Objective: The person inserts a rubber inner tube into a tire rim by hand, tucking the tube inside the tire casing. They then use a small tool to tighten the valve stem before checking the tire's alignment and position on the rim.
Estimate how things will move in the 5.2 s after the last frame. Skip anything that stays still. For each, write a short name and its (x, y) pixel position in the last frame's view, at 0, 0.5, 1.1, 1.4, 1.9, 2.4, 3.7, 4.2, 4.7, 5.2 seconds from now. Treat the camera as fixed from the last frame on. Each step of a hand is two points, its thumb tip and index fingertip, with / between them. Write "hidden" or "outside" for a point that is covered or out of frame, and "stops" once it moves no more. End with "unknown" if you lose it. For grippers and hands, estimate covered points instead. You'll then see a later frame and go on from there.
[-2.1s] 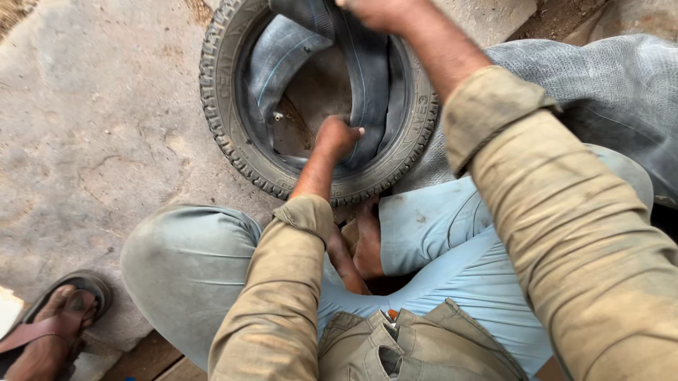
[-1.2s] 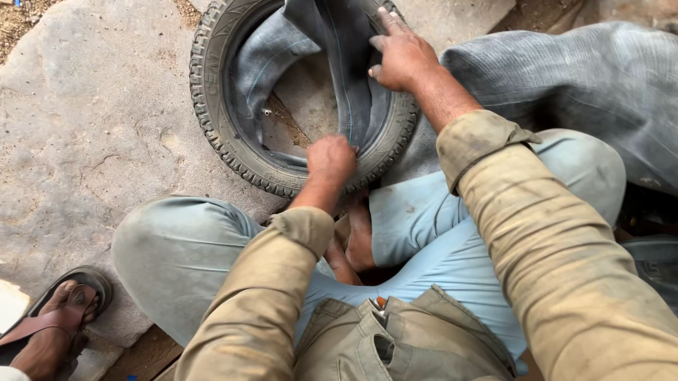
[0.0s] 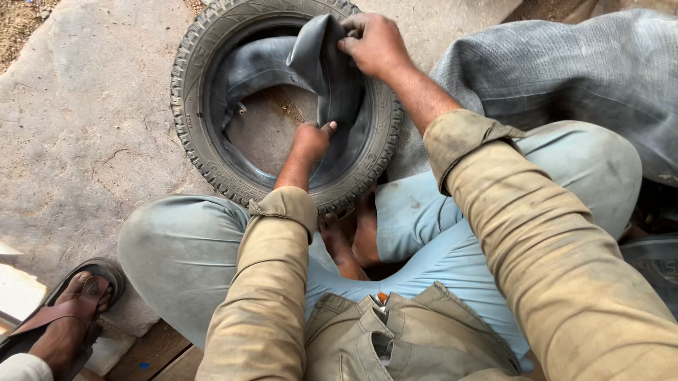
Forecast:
black treaded scooter tire: (287, 102) (287, 102) (284, 104) (287, 105) (286, 92) (282, 91) (273, 91) (267, 96) (262, 104) (257, 91)
gray rubber inner tube: (302, 79) (299, 90) (294, 94) (300, 105) (300, 97) (295, 93) (292, 75) (291, 72) (281, 73) (275, 65)
left hand: (338, 125)/(324, 132) (349, 149)/(335, 155) (365, 164)/(330, 154) (370, 199)/(351, 173) (310, 187)/(304, 173) (339, 138)/(313, 138) (335, 91)/(329, 90) (319, 73)/(329, 80) (328, 85)/(319, 81) (312, 79)/(303, 60)
right hand: (342, 44)/(342, 30) (330, 62)/(332, 47) (336, 57)/(339, 46) (343, 58)/(362, 18) (352, 44)/(357, 34) (350, 95)/(343, 83) (350, 85)/(350, 78) (339, 72)/(337, 65) (335, 70)/(329, 61) (341, 83)/(321, 52)

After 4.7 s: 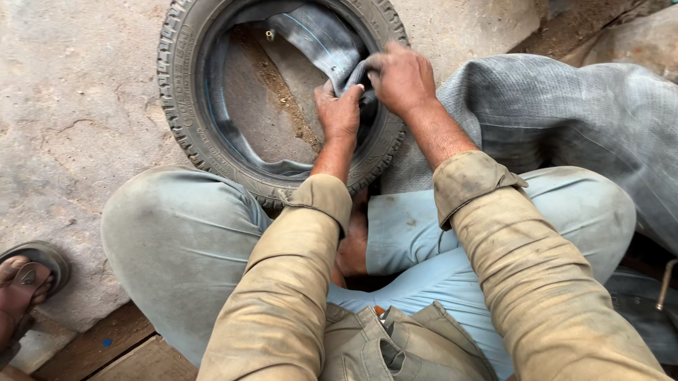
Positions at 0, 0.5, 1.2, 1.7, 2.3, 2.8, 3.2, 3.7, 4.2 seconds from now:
black treaded scooter tire: (284, 87) (280, 71) (273, 71) (288, 79) (289, 74) (295, 74) (298, 73) (300, 81) (310, 89)
gray rubber inner tube: (312, 58) (308, 50) (293, 66) (297, 82) (297, 81) (295, 85) (297, 83) (298, 91) (286, 105)
left hand: (354, 81)/(343, 74) (340, 71)/(332, 50) (331, 13)/(325, 21) (380, 89)/(374, 79) (379, 60)/(387, 63) (369, 57)/(366, 58) (378, 65)/(367, 75) (385, 100)/(378, 115) (379, 180)/(367, 151)
right hand: (372, 68)/(367, 58) (374, 82)/(361, 47) (374, 78)/(382, 53) (412, 57)/(420, 55) (416, 54)/(420, 51) (413, 58)/(422, 54) (414, 57)/(422, 56) (411, 58)/(422, 56) (373, 87)/(424, 41)

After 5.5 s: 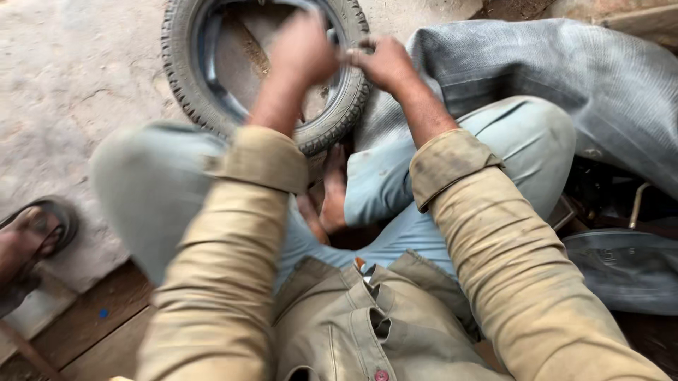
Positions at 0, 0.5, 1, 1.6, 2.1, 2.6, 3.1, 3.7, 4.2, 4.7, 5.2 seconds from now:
black treaded scooter tire: (266, 51) (267, 66) (255, 69) (277, 40) (285, 69) (298, 59) (227, 83) (229, 105) stops
gray rubber inner tube: (270, 55) (270, 55) (270, 55) (270, 55) (270, 55) (301, 52) (241, 82) (242, 119) (231, 83) (237, 86) (232, 73)
small metal valve tool: hidden outside (232, 362) (240, 336) (225, 315) outside hidden (249, 166) (275, 128) (269, 128) (263, 139)
left hand: (343, 58)/(316, 35) (155, 274)/(138, 269) (249, 356)/(228, 361) (251, 331)/(247, 334) (240, 300)/(234, 313) outside outside (276, 131)/(260, 121) (286, 122)/(281, 111) (274, 107)/(271, 99) (274, 132)/(275, 122)
right hand: (349, 62)/(361, 49) (375, 96)/(378, 79) (392, 103)/(392, 87) (376, 87)/(376, 79) (341, 149)/(336, 123) (286, 173)/(286, 129) (34, 34)/(123, 40) (271, 95)/(271, 78) (296, 114)/(289, 107) (282, 115)/(280, 109) (290, 108)/(292, 103)

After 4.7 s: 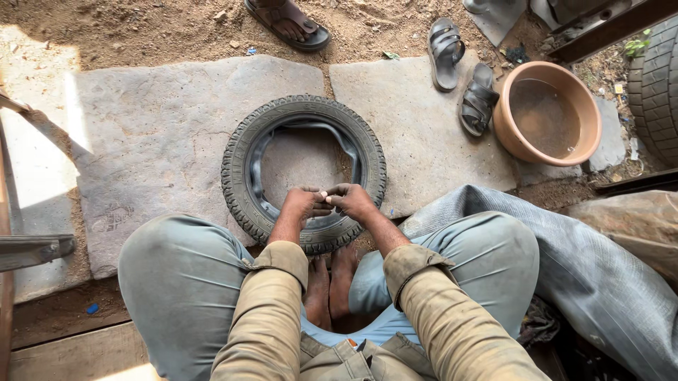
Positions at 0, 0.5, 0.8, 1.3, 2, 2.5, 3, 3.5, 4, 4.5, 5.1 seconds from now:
small metal valve tool: (324, 197) (313, 206) (318, 216) (331, 214) stops
left hand: (322, 193)/(320, 190) (313, 212)/(314, 207) (318, 221)/(314, 221) (326, 222)/(320, 219) (325, 223)/(320, 220) (325, 224)/(321, 221) (326, 224)/(322, 221) (325, 225)/(322, 221) (333, 219)/(330, 217) (335, 219)/(333, 215) (334, 220)/(335, 213)
right hand: (326, 199)/(325, 197) (333, 198)/(334, 196) (331, 202)/(332, 200) (334, 213)/(336, 209) (339, 217)/(335, 211) (338, 212)/(338, 205) (335, 206)/(334, 205) (335, 209)/(336, 207) (331, 206)/(343, 209) stops

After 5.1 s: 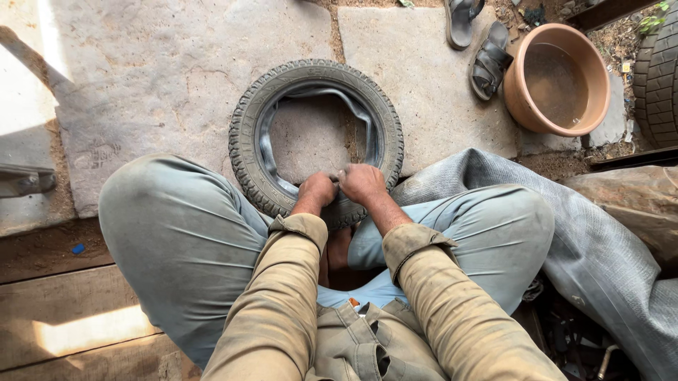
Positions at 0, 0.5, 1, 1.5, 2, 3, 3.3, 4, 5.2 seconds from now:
small metal valve tool: (337, 178) (338, 178) (338, 180) (337, 159) (275, 219) (149, 343) (193, 373) hidden hidden
left hand: (336, 186)/(336, 179) (340, 186)/(336, 180) (336, 187)/(337, 181) (327, 153)/(335, 165) (338, 148)/(353, 129) (162, 335)/(146, 342) (188, 354)/(193, 354) (317, 149)/(323, 145) (327, 176)/(326, 173)
right hand: (339, 172)/(348, 173) (339, 173)/(349, 173) (339, 176)/(350, 178) (344, 154)/(351, 158) (351, 146)/(355, 142) (344, 165)/(348, 166) (338, 165)/(344, 167) (361, 140)/(362, 142) (353, 146)/(354, 150)

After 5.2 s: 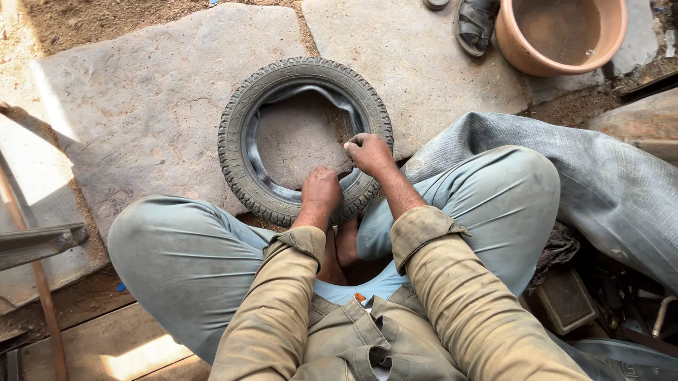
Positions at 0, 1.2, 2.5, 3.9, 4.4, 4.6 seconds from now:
black treaded scooter tire: (305, 142) (307, 143) (307, 144) (308, 104) (437, 66) (440, 86)
gray rubber inner tube: (305, 143) (305, 143) (305, 143) (331, 97) hidden hidden
left hand: (331, 180)/(330, 177) (337, 179)/(334, 173) (331, 181)/(331, 175) (264, 114)/(224, 125) (470, 115)/(410, 39) (470, 132)/(433, 51)
right hand: (345, 145)/(348, 148) (344, 156)/(349, 154) (344, 157)/(349, 156) (331, 144)/(343, 149) (479, 120)/(492, 105) (486, 125)/(497, 112)

